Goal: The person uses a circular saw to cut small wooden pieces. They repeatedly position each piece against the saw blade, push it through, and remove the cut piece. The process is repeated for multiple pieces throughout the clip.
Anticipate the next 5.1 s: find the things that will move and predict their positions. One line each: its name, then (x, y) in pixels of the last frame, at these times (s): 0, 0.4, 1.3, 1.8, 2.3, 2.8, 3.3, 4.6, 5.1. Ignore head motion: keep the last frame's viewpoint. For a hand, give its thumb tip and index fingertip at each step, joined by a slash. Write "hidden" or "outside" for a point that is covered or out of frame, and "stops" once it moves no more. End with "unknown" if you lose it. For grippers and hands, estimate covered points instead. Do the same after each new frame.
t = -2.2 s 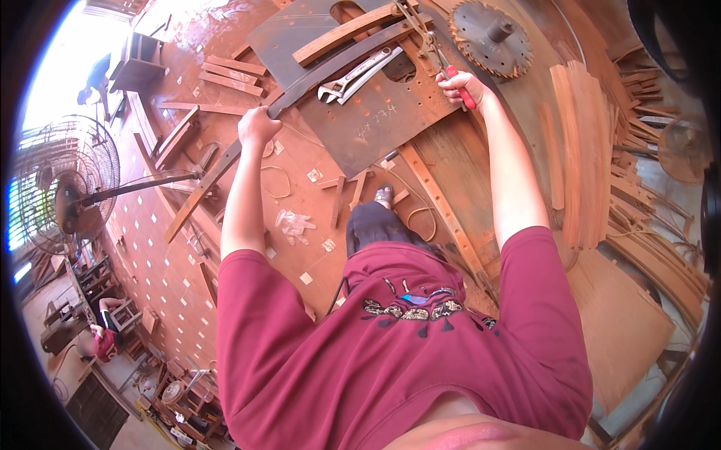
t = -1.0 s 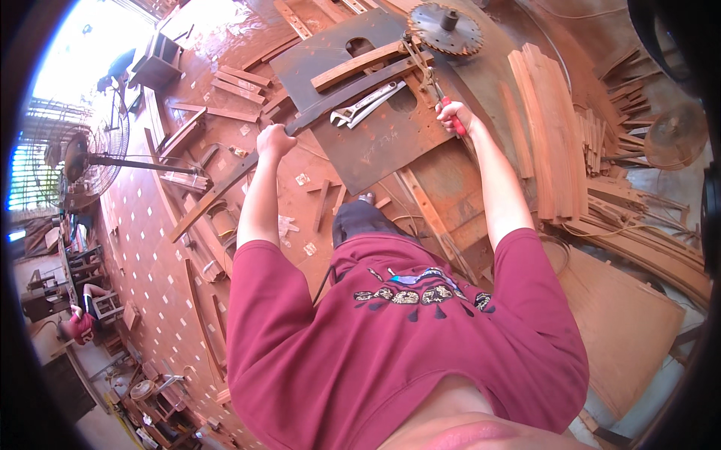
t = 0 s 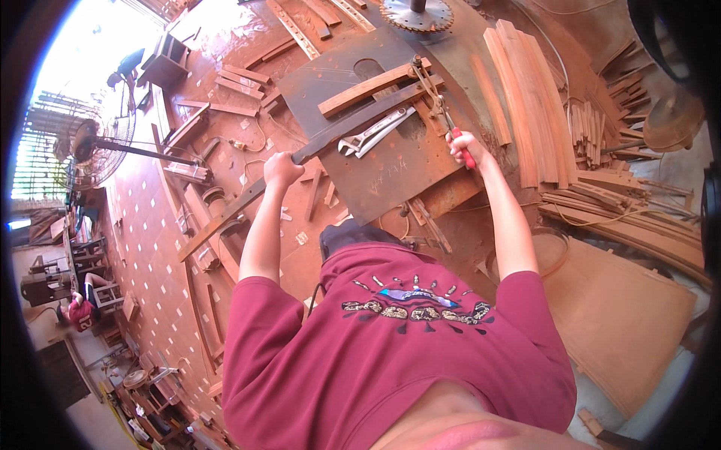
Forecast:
sliding metal saw table with long guide bar and red-handled clamp: (370, 121) (361, 115) (312, 42) (310, 44) (314, 48) (333, 69) (345, 82) stops
short curved wooden piece: (373, 85) (366, 77) (311, 16) (308, 13) (310, 17) (332, 41) (348, 50) (346, 58) (351, 59)
left hand: (297, 166)/(291, 163) (295, 157)/(289, 154) (255, 84)/(252, 83) (254, 82)/(251, 81) (258, 84)/(254, 82) (286, 84)/(276, 68) (354, 70)/(332, 52) (344, 65)/(339, 60) (343, 67)/(340, 61)
right hand: (452, 147)/(450, 140) (449, 140)/(443, 131) (375, 46)/(373, 43) (371, 42)/(370, 40) (376, 45)/(375, 43) (411, 79)/(413, 78) (424, 89)/(426, 91) (427, 89)/(432, 94) (421, 96)/(424, 100)

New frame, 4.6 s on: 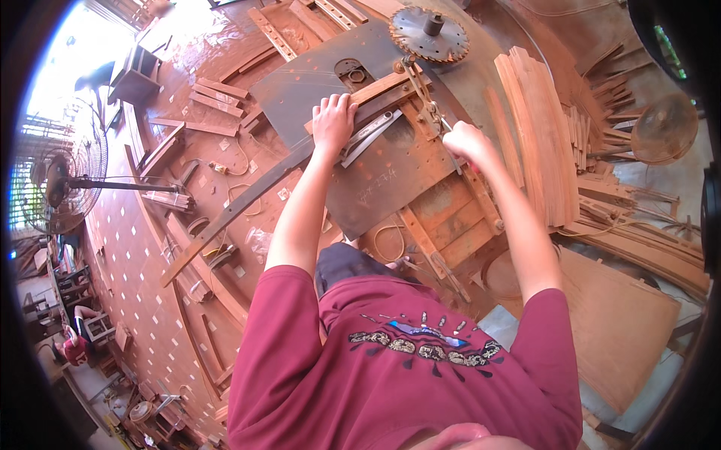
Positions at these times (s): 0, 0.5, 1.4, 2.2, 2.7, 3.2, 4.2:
sliding metal saw table with long guide bar and red-handled clamp: (355, 126) (357, 125) (327, 79) (311, 63) (325, 77) (360, 124) (370, 141)
short curved wooden piece: (363, 97) (366, 96) (333, 51) (315, 38) (323, 49) (365, 93) (377, 109)
left hand: (357, 104)/(350, 95) (357, 106)/(352, 97) (322, 62)/(318, 58) (311, 41)/(307, 43) (320, 54)/(315, 54) (284, 133)/(279, 134) (283, 168)/(274, 186)
right hand: (459, 147)/(461, 151) (445, 147)/(449, 152) (403, 92)/(409, 98) (385, 66)/(389, 68) (397, 82)/(402, 84) (437, 136)/(444, 140) (447, 156)/(451, 162)

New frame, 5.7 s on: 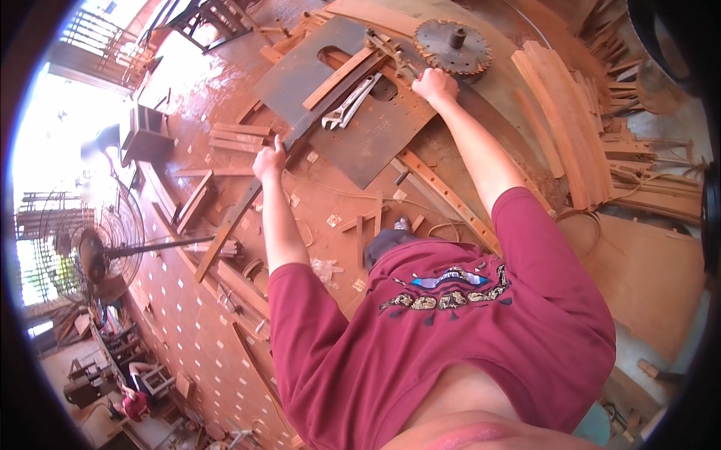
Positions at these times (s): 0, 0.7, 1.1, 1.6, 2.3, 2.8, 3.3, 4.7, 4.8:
sliding metal saw table with long guide bar and red-handled clamp: (347, 97) (361, 107) (383, 125) (413, 148) (391, 139) (348, 103) (341, 101) (435, 182) (436, 183)
short curved wooden piece: (341, 74) (355, 84) (380, 101) (411, 124) (392, 116) (348, 81) (341, 79) (433, 156) (434, 158)
left hand: (276, 137)/(271, 157) (295, 152)/(288, 170) (313, 170)/(307, 190) (344, 203)/(336, 222) (328, 189)/(321, 210) (288, 149)/(283, 172) (283, 148)/(278, 169) (367, 233)/(358, 249) (369, 234)/(360, 251)
right hand: (416, 81)/(422, 80) (427, 102)/(432, 106) (459, 126)/(466, 122) (498, 162)/(498, 155) (486, 146)/(481, 140) (437, 101)/(435, 98) (434, 98)/(427, 95) (519, 191)/(514, 183) (521, 193)/(516, 185)

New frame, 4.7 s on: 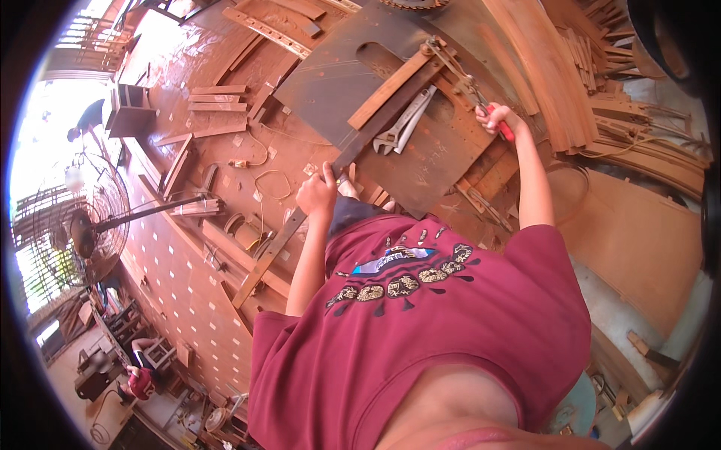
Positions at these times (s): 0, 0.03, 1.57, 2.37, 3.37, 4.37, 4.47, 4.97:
sliding metal saw table with long guide bar and red-handled clamp: (394, 110) (396, 112) (300, 47) (305, 48) (394, 114) (322, 53) (317, 49) (308, 39)
short curved wooden piece: (393, 85) (395, 88) (299, 25) (302, 24) (395, 83) (324, 29) (318, 25) (303, 18)
left hand: (326, 164)/(321, 183) (329, 166)/(323, 184) (249, 95)/(248, 113) (248, 91)/(249, 110) (325, 163)/(324, 180) (261, 101)/(262, 120) (257, 95)/(258, 113) (247, 82)/(248, 100)
right hand: (489, 121)/(484, 114) (492, 124)/(487, 116) (391, 32)/(384, 33) (388, 26)/(395, 34) (484, 110)/(487, 113) (408, 40)/(412, 46) (402, 34)/(404, 39) (384, 25)/(389, 28)

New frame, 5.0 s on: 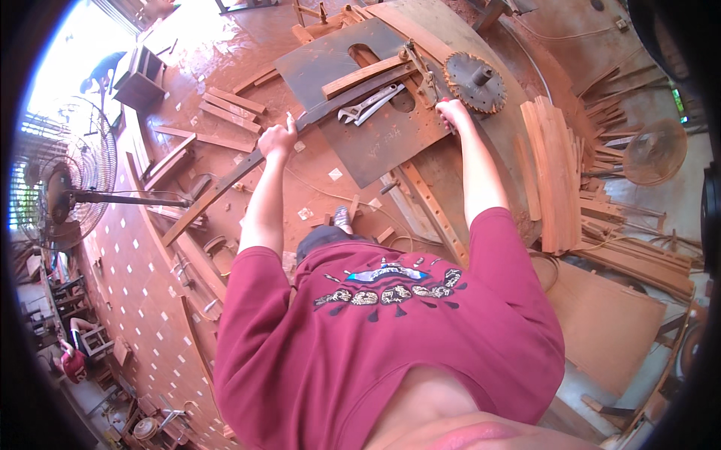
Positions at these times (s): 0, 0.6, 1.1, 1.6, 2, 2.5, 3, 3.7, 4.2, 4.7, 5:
sliding metal saw table with long guide bar and red-handled clamp: (366, 99) (402, 154) (432, 202) (427, 198) (397, 155) (361, 103) (361, 98) (394, 141) (428, 186) (437, 202) (427, 192)
short curved wooden piece: (366, 73) (402, 123) (437, 172) (438, 173) (407, 131) (366, 80) (361, 76) (395, 116) (432, 159) (444, 177) (436, 168)
left hand: (290, 119)/(281, 136) (326, 179)/(316, 193) (363, 237)/(353, 250) (362, 239)/(354, 252) (326, 190)/(320, 206) (288, 131)/(282, 149) (287, 123)/(280, 139) (370, 149)/(344, 127) (408, 196)/(395, 173) (451, 205)/(430, 180) (448, 191)/(425, 168)
right hand: (437, 110)/(441, 115) (474, 163)/(477, 168) (501, 217)/(505, 220) (504, 223)/(503, 224) (480, 177)/(481, 179) (439, 119)/(441, 123) (434, 109)/(439, 117) (460, 154)/(465, 160) (489, 199)/(493, 205) (503, 218)/(502, 220) (502, 209)/(503, 208)

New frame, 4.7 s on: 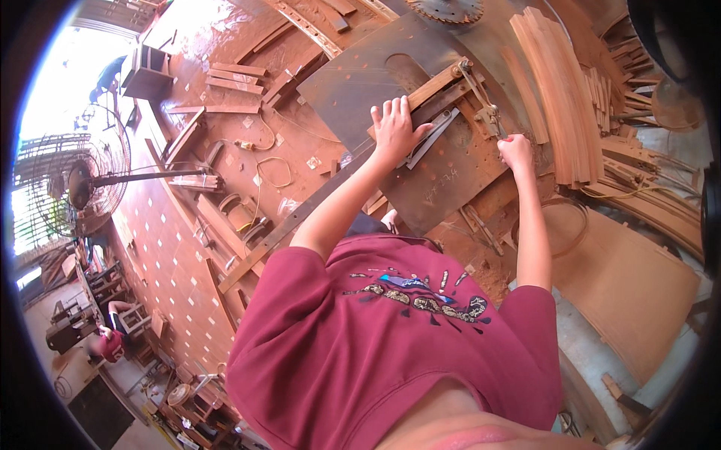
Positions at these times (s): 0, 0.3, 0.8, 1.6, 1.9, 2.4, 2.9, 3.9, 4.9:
sliding metal saw table with long guide bar and red-handled clamp: (415, 124) (401, 114) (366, 73) (328, 44) (325, 40) (335, 45) (375, 81) (408, 125) (327, 40)
short curved wooden piece: (419, 97) (408, 87) (364, 45) (329, 17) (327, 15) (334, 21) (376, 53) (424, 102) (333, 18)
left hand: (428, 125)/(400, 99) (422, 109)/(394, 88) (377, 62)/(353, 48) (339, 29)/(317, 20) (338, 27)/(317, 18) (343, 35)/(322, 22) (387, 75)/(363, 55) (427, 115)/(410, 99) (332, 24)/(320, 24)
right hand: (500, 142)/(501, 145) (495, 129)/(499, 130) (457, 76)/(460, 75) (406, 35)/(414, 40) (406, 35)/(410, 40) (413, 43)/(417, 46) (458, 89)/(461, 93) (502, 147)/(503, 149) (409, 36)/(412, 42)

